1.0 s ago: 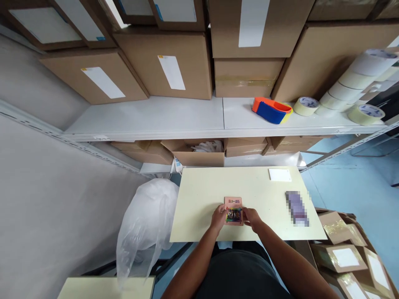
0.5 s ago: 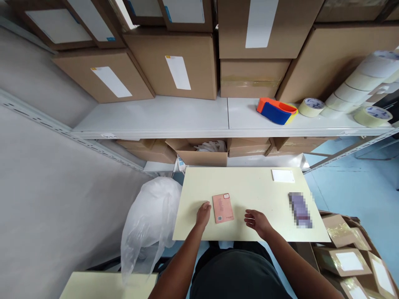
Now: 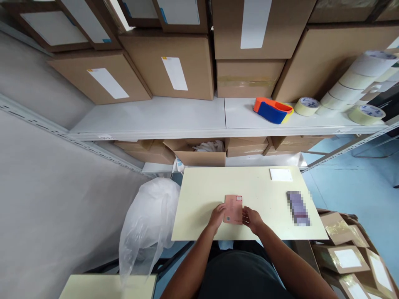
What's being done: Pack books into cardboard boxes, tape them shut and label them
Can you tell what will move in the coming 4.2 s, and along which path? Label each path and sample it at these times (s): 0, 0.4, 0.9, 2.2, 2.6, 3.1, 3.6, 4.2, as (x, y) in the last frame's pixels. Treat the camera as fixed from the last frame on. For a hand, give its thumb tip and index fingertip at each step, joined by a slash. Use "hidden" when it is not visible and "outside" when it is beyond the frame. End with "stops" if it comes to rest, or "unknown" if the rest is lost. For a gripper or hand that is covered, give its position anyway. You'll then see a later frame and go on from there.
small pink book: (233, 209) (213, 210) (220, 211) (190, 179) stops
orange and blue tape dispenser: (273, 110) (273, 110) (273, 110) (273, 110) (264, 109) (273, 159) (269, 203) (270, 204)
left hand: (226, 207)/(227, 204) (207, 205)/(207, 204) (212, 220)/(208, 214) (187, 190)/(183, 183) (182, 188)/(178, 182) (217, 222)/(212, 207) (221, 227)/(213, 205) (222, 227)/(214, 206)
right hand: (242, 204)/(241, 210) (244, 214)/(243, 216) (227, 214)/(227, 215) (192, 181)/(196, 179) (265, 109)/(269, 101) (279, 169)/(281, 164) (273, 212)/(271, 205) (275, 215)/(271, 205)

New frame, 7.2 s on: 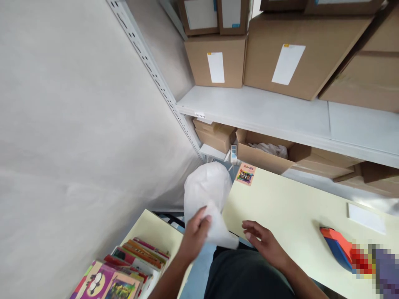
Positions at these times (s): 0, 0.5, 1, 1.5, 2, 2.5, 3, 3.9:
small pink book: (246, 174) (246, 174) (246, 174) (246, 174) (246, 174) (246, 174) (245, 172) (278, 219)
white foam wrapping sheet: (216, 227) (269, 238) (267, 244) (260, 220) (270, 227) (269, 227) (280, 225) (280, 225)
left hand: (211, 216)/(213, 211) (252, 209)/(249, 201) (256, 220)/(251, 215) (260, 232)/(260, 237) (259, 232)/(260, 221) (251, 230)/(257, 219) (241, 175)/(240, 170) (270, 213)/(264, 213)
right hand: (248, 232)/(243, 224) (319, 235)/(298, 223) (305, 235)/(293, 221) (294, 211)/(285, 201) (291, 246)/(282, 228) (284, 240)/(277, 225) (259, 187)/(259, 183) (287, 222)/(279, 220)

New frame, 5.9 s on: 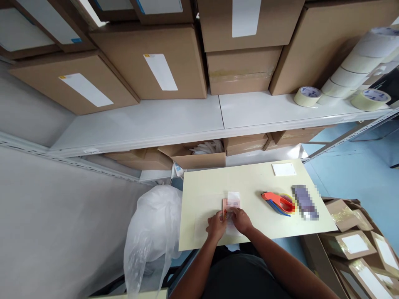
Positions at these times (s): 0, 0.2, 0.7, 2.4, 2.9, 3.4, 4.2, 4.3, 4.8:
small pink book: (227, 212) (226, 210) (230, 213) hidden (217, 218) (217, 218) (206, 214) (202, 215) (202, 216)
white foam wrapping sheet: (233, 208) (234, 208) (233, 212) hidden (217, 218) (217, 219) (207, 216) (202, 217) (203, 218)
left hand: (226, 218)/(224, 213) (226, 222)/(223, 213) (228, 227)/(226, 210) unknown
right hand: (234, 215)/(228, 210) (239, 213)/(234, 207) (237, 208)/(238, 207) unknown

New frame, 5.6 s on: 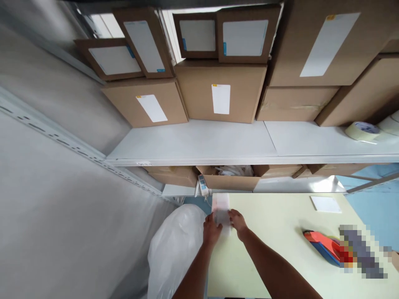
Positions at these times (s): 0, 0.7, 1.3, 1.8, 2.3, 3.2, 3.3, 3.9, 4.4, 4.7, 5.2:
small cardboard box with white labels: hidden hidden hidden hidden hidden hidden hidden hidden outside outside (335, 295)
left hand: (219, 225)/(216, 211) (229, 232)/(226, 221) (272, 289)/(259, 268) outside/(273, 277) outside unknown
right hand: (227, 210)/(227, 210) (281, 252)/(279, 252) (315, 272)/(304, 261) (314, 294)/(302, 270) outside unknown

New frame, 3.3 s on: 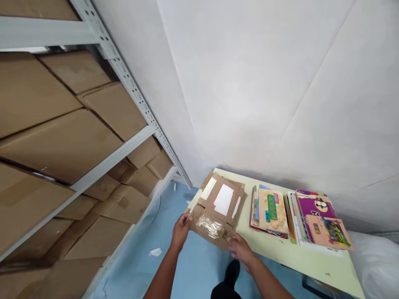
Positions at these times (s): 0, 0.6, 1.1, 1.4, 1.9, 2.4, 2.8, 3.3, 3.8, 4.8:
small cardboard box with white labels: (218, 210) outside hidden hidden hidden hidden hidden hidden hidden hidden
left hand: (192, 215)/(193, 215) outside unknown
right hand: (226, 237)/(228, 233) outside unknown

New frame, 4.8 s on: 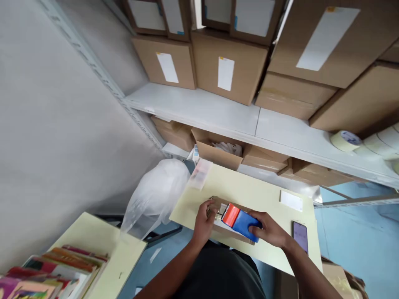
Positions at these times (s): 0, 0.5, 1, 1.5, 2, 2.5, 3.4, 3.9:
orange and blue tape dispenser: (241, 222) (237, 222) (231, 222) (233, 221) (235, 222) (233, 224) (230, 220) (231, 220)
small cardboard box with white labels: (230, 226) (224, 226) (221, 226) (221, 226) (221, 226) (221, 226) (223, 220) (226, 222)
left hand: (215, 208)/(213, 201) (209, 209)/(218, 211) (207, 209)/(209, 213) (197, 210)/(199, 213) (206, 209)/(207, 213) (208, 211)/(209, 216) (218, 234)/(211, 198) (218, 236)/(221, 199)
right hand: (250, 230)/(248, 227) (245, 228)/(241, 226) (238, 227)/(236, 227) (240, 225)/(239, 224) (240, 224)/(239, 222) (239, 226)/(238, 225) (237, 222)/(237, 222) (236, 221)/(238, 223)

